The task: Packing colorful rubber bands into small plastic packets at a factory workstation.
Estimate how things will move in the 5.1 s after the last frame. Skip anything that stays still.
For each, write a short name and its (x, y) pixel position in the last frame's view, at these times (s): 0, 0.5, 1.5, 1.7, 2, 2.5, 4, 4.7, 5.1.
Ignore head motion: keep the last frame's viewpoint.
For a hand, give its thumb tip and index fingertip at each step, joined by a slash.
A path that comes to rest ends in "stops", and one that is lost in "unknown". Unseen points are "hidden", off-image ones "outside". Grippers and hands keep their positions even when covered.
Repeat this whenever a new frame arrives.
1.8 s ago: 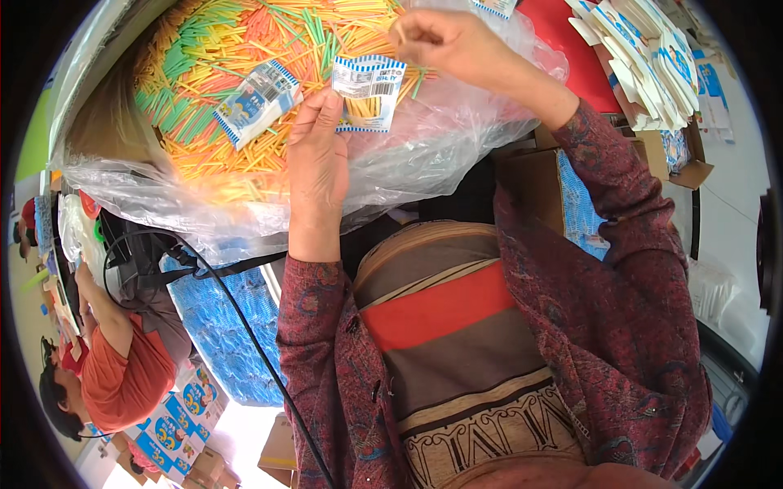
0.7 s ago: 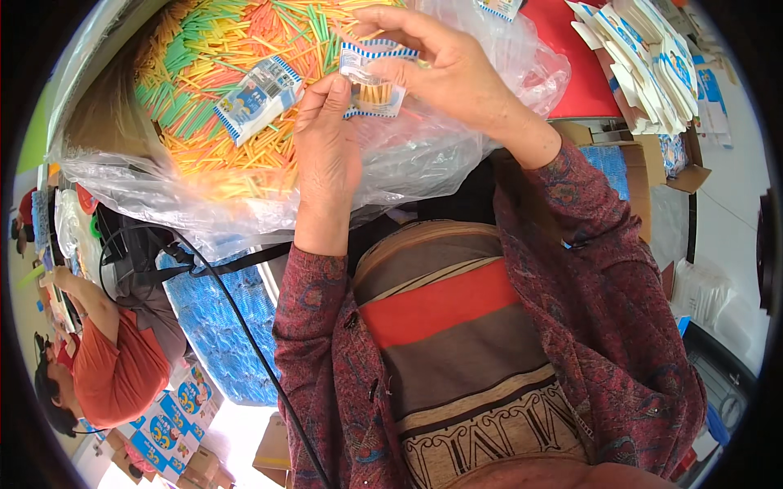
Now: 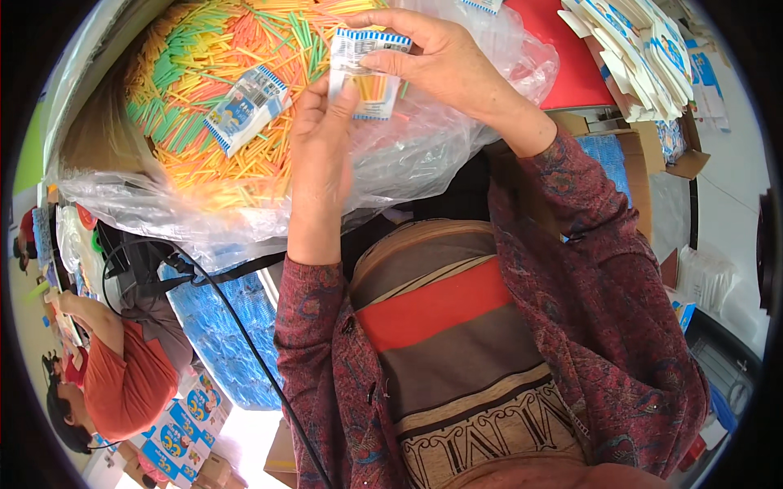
blue and white plastic packet: (366, 75) (436, 19) outside stops
blue and white plastic packet: (247, 109) (247, 109) (253, 98) (255, 99) (256, 79) (333, 93) (297, 120) (301, 118) (294, 115)
bunch of colorful rubber sticks: (369, 87) (430, 33) hidden hidden hidden hidden hidden hidden hidden
bunch of colorful rubber sticks: hidden hidden hidden hidden hidden hidden hidden (349, 30) (369, 28)
left hand: (345, 84)/(350, 75) (333, 99)/(323, 74) (247, 101)/(231, 95) (243, 101)/(229, 98) (254, 81)/(244, 79) (330, 96)/(305, 76) (279, 129)/(283, 124) (284, 129)/(283, 124) (278, 129)/(277, 123)
right hand: (365, 55)/(353, 30) (449, 16)/outside (482, 32)/(467, 17) (430, 70)/(410, 59) (381, 56)/(373, 51) (357, 77)/(349, 76) (355, 68)/(360, 57) (343, 42)/(347, 49) (355, 39)/(345, 35)

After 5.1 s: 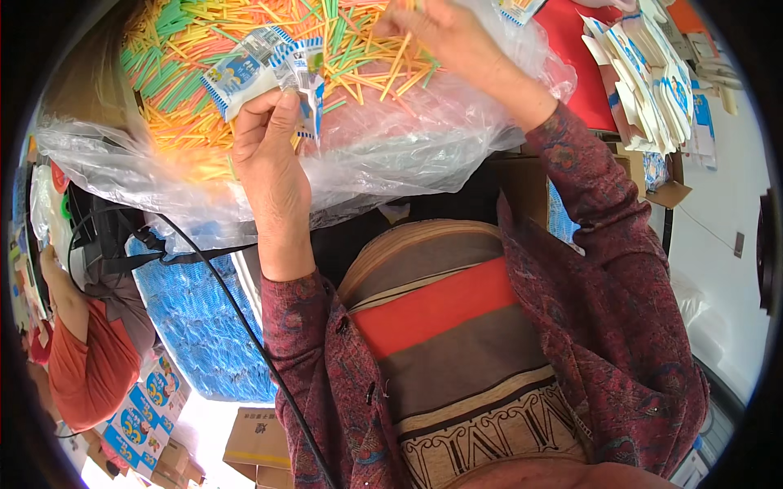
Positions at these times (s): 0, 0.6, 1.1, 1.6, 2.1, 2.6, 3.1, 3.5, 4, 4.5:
blue and white plastic packet: (306, 86) (307, 88) (312, 94) (320, 89) (343, 67) (339, 66) (323, 69) (286, 79) (295, 94) (353, 77)
bunch of colorful rubber sticks: (404, 11) (397, 63) (386, 60) (406, 14) (369, 21) (366, 27) (376, 49) (381, 58) (370, 59) (385, 51)
left hand: (286, 98)/(285, 92) (287, 100)/(286, 94) (294, 103)/(294, 101) (302, 86)/(310, 72) (331, 63)/(344, 32) (328, 69)/(343, 38) (302, 68)/(309, 52) (264, 77)/(287, 43) (263, 99)/(291, 57) (329, 70)/(339, 65)
right hand: (388, 18)/(375, 13) (414, 82)/(390, 68) (408, 66)/(404, 54) (398, 12)/(392, 26) (352, 9)/(341, 22) (319, 40)/(316, 34) (377, 37)/(369, 42) (371, 64)/(376, 54) (357, 72)/(369, 66) (364, 61)/(367, 82)

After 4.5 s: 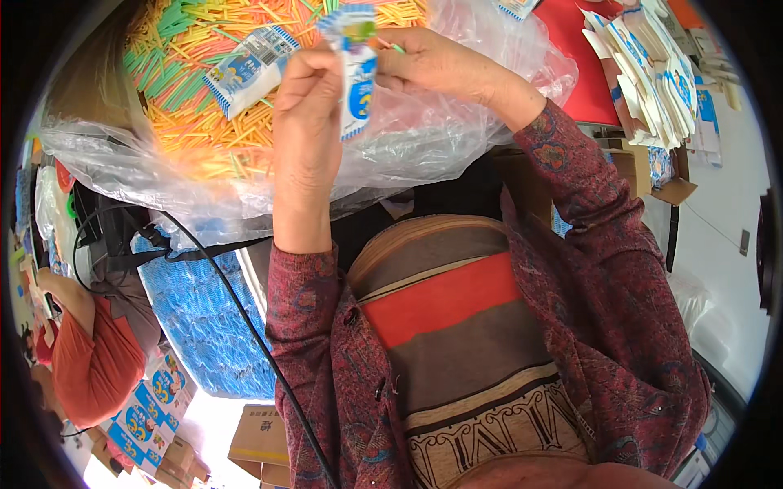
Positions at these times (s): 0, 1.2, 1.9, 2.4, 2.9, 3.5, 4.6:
blue and white plastic packet: (354, 71) (376, 93) (379, 85) (381, 83) (371, 83) (367, 56) (351, 72)
bunch of colorful rubber sticks: (387, 45) (415, 22) (392, 39) (393, 38) (383, 53) (368, 67) (353, 86)
left hand: (330, 65)/(340, 60) (360, 91)/(353, 88) (363, 87)/(354, 85) (362, 86)/(353, 82) (358, 77)/(349, 76) (343, 57)/(333, 50) (317, 75)/(335, 63)
right hand: (366, 55)/(369, 76) outside outside/(356, 29) (397, 7)/(360, 28) (369, 19)/(346, 26) (361, 36)/outside outside

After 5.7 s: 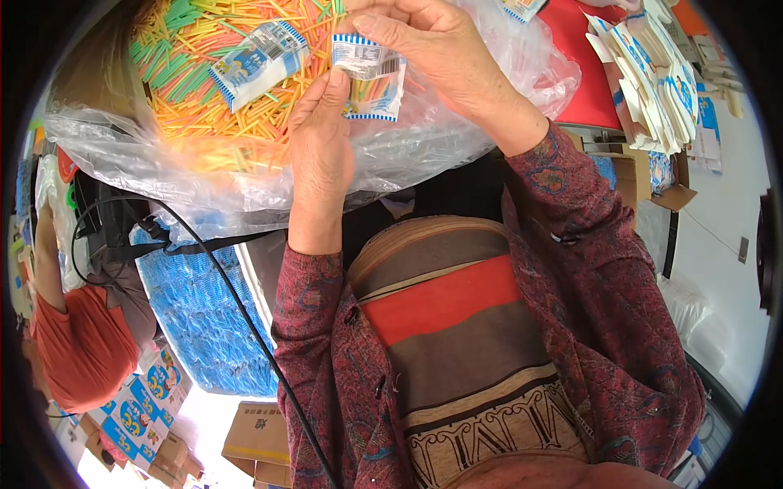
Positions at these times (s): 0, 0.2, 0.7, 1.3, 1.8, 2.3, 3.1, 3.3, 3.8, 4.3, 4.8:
blue and white plastic packet: (371, 77) (374, 81) (332, 66) outside outside outside stops
blue and white plastic packet: (258, 65) (258, 65) (258, 65) (258, 65) (267, 59) (275, 52) (329, 52) (359, 73) (390, 113) (382, 117) (378, 111)
bunch of colorful rubber sticks: (371, 90) (371, 94) (334, 76) outside (515, 1) hidden hidden hidden hidden hidden hidden
left hand: (334, 70)/(356, 59) (337, 69)/(357, 59) (330, 71)/(333, 55) (259, 73)/(252, 57) (261, 71)/(247, 60) (257, 58)/(244, 51) (305, 57)/(298, 51) (346, 78)/(333, 61) (373, 102)/(375, 95) (360, 105)/(355, 100) (355, 105)/(351, 101)
right hand: (357, 19)/(337, 14) (357, 31)/(338, 22) (352, 24)/(341, 19) outside outside (530, 11)/outside (373, 41)/(365, 42) (382, 53)/(374, 52) (404, 90)/(411, 97) (397, 18)/(401, 2) (388, 10)/outside

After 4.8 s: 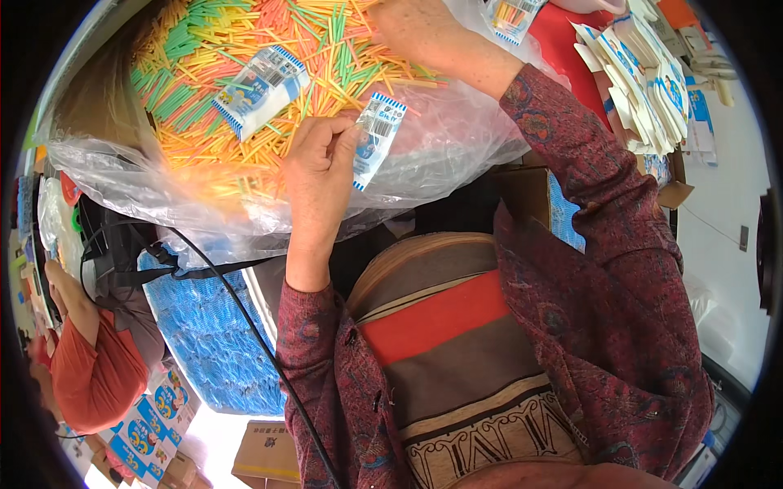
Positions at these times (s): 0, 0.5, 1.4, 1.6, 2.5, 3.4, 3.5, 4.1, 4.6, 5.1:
blue and white plastic packet: (376, 138) (366, 131) (333, 116) (329, 118) (366, 141) (372, 139) (368, 135) (376, 120) (371, 102) (444, 89)
bunch of colorful rubber sticks: hidden hidden (393, 43) (390, 43) (401, 53) (408, 73) (411, 77) (397, 60) (372, 115) (445, 98)
left hand: (354, 134)/(349, 129) (346, 126)/(346, 126) (311, 120)/(316, 113) (310, 121)/(314, 114) (350, 139)/(342, 133) (351, 133)/(342, 127) (349, 132)/(340, 128) (342, 113)/(345, 113) (338, 110)/(344, 99) (351, 123)/(350, 104)
right hand: (381, 35)/(384, 22) (366, 30)/(368, 13) (375, 45)/(357, 42) (371, 58)/(357, 54) (414, 18)/(384, 29) (424, 71)/(394, 64) (421, 73)/(397, 65) (381, 78)/(361, 67) (378, 77)/(362, 49) (457, 78)/(449, 51)

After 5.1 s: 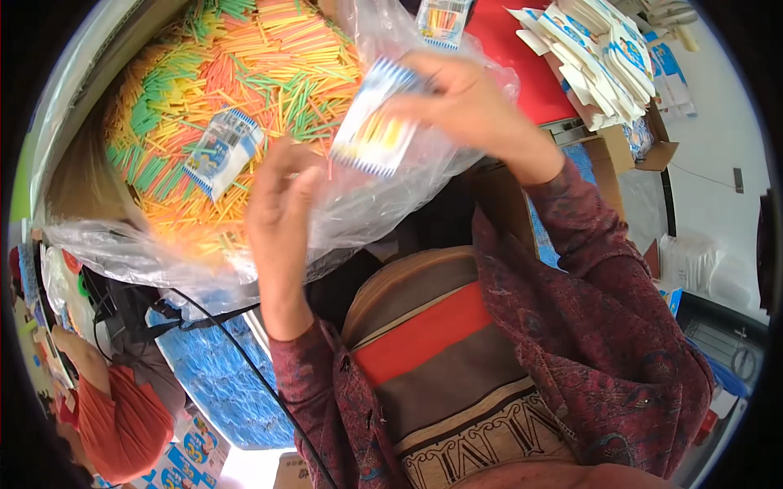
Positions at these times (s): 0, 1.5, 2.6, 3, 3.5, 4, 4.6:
blue and white plastic packet: (379, 117) (433, 36) stops
blue and white plastic packet: (224, 153) (237, 134) (333, 170) (327, 182) (343, 187) stops
left hand: (301, 170)/(298, 152) (211, 137)/(205, 136) (321, 169)/(314, 155) (310, 180)/(309, 174) (324, 184)/(323, 178) (325, 187)/(322, 183) (326, 190)/(321, 189)
right hand: (386, 105)/(376, 79) (424, 75)/(408, 66) (339, 153)/(334, 150) (338, 123)/(334, 118) (305, 111)/(298, 110) (314, 135)/(304, 117) (332, 139)/(302, 125)

